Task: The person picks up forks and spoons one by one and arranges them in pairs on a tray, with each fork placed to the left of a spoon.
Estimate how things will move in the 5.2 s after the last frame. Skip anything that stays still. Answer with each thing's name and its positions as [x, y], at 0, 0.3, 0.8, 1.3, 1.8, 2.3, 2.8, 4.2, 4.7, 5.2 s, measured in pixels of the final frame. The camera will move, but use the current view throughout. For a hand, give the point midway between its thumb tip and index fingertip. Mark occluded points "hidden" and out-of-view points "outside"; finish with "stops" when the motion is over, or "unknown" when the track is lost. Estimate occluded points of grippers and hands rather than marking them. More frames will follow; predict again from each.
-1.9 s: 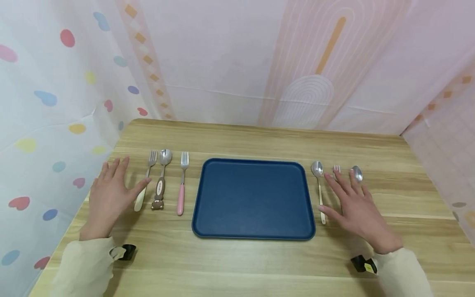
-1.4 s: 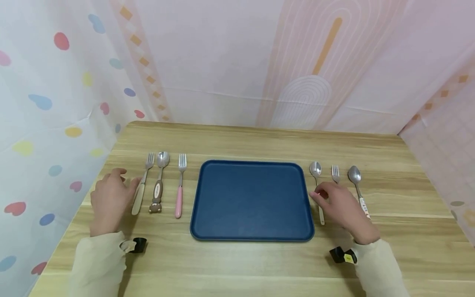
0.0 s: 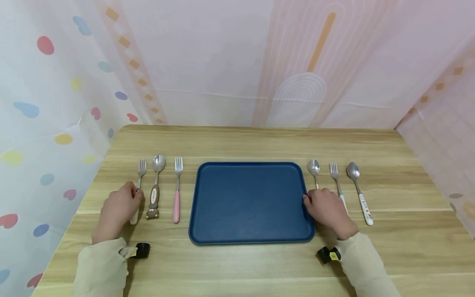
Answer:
fork with cream handle: [139, 190] [140, 192] [141, 193] [150, 189] [169, 191] [192, 193] [203, 198] [206, 200] stops
left hand: [130, 194] [131, 196] [132, 197] [141, 193] [159, 195] [180, 197] [193, 201] [195, 204] stops

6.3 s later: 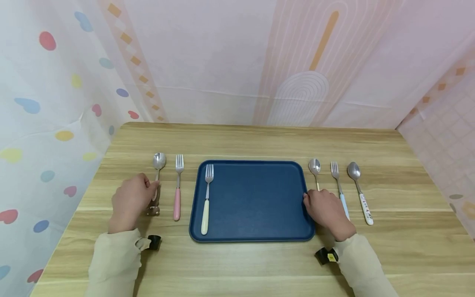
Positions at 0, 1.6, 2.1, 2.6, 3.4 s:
spoon with brown bear handle: [157, 184] [159, 189] [164, 187] [175, 186] hidden
left hand: [144, 186] [149, 194] [155, 191] [166, 191] unknown

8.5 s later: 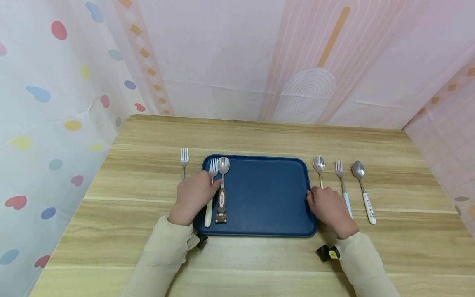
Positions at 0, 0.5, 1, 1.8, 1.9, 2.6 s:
fork with pink handle: [183, 180] [183, 180] [182, 180] [183, 178] [183, 177] [197, 173]
left hand: [205, 187] [179, 177] [172, 186] [173, 185] [174, 183] [187, 180]

